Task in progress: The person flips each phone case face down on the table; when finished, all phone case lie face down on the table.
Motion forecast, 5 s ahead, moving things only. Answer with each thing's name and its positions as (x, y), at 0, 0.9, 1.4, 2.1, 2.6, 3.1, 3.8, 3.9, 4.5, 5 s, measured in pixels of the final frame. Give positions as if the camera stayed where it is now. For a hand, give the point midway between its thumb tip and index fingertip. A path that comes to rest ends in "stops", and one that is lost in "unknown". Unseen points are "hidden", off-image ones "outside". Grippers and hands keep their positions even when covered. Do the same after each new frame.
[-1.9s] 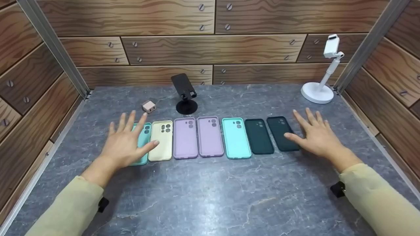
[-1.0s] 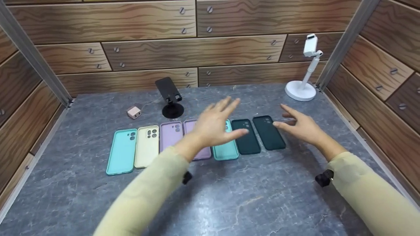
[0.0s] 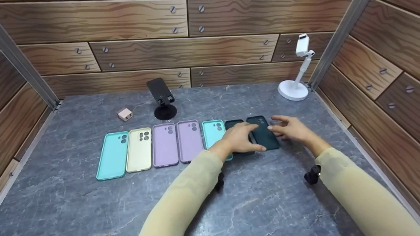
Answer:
left hand: (266, 139) (265, 143) (264, 143) (272, 132) (271, 131) (269, 131) (267, 130) (267, 130) (264, 129) (261, 128)
right hand: (274, 125) (274, 127) (273, 128) (273, 126) (270, 125) (269, 124) (268, 126) (267, 126) (264, 126) (263, 125)

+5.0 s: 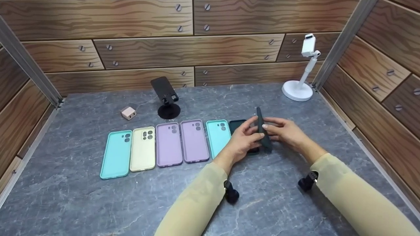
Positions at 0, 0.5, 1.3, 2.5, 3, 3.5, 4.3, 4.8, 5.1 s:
left hand: (266, 128) (265, 127) (266, 131) (264, 135) (264, 136) (263, 134) (241, 131) (241, 137) (241, 138)
right hand: (267, 126) (271, 123) (276, 124) (274, 128) (274, 129) (274, 129) (259, 130) (257, 135) (256, 135)

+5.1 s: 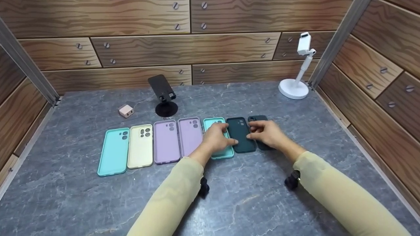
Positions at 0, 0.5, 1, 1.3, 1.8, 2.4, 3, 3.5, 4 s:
left hand: (238, 135) (239, 136) (239, 136) (239, 136) (238, 135) (251, 132) (250, 130) (248, 128) (247, 123)
right hand: (253, 133) (253, 133) (254, 135) (255, 131) (253, 129) (254, 127) (250, 125) stops

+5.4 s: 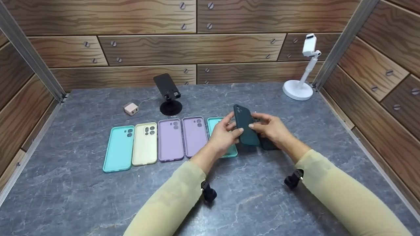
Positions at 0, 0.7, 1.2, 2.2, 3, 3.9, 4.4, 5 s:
dark green phone case: (246, 126) (247, 127) (247, 129) (246, 131) (246, 132) stops
left hand: (244, 123) (244, 126) (243, 128) (242, 131) (242, 132) (242, 133) (242, 131) (222, 124)
right hand: (255, 123) (257, 124) (257, 125) (257, 127) (257, 129) (256, 129) (257, 130) (245, 128)

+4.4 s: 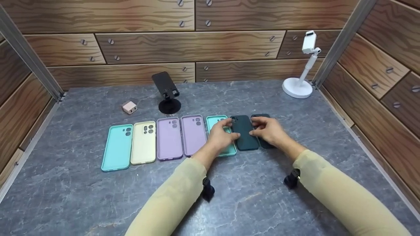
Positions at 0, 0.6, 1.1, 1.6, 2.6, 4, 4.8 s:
left hand: (241, 129) (221, 122) (216, 128) (217, 131) (218, 132) (218, 133) (233, 135)
right hand: (256, 128) (244, 127) (235, 131) (234, 133) (234, 134) (236, 129) (235, 128)

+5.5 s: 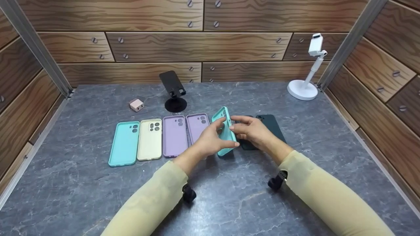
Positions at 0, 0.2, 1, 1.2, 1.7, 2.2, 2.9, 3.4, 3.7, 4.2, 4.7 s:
left hand: (238, 132) (237, 132) (235, 130) (233, 130) (228, 129) (226, 127) (225, 127) (225, 126) (224, 127) (223, 131) (223, 131)

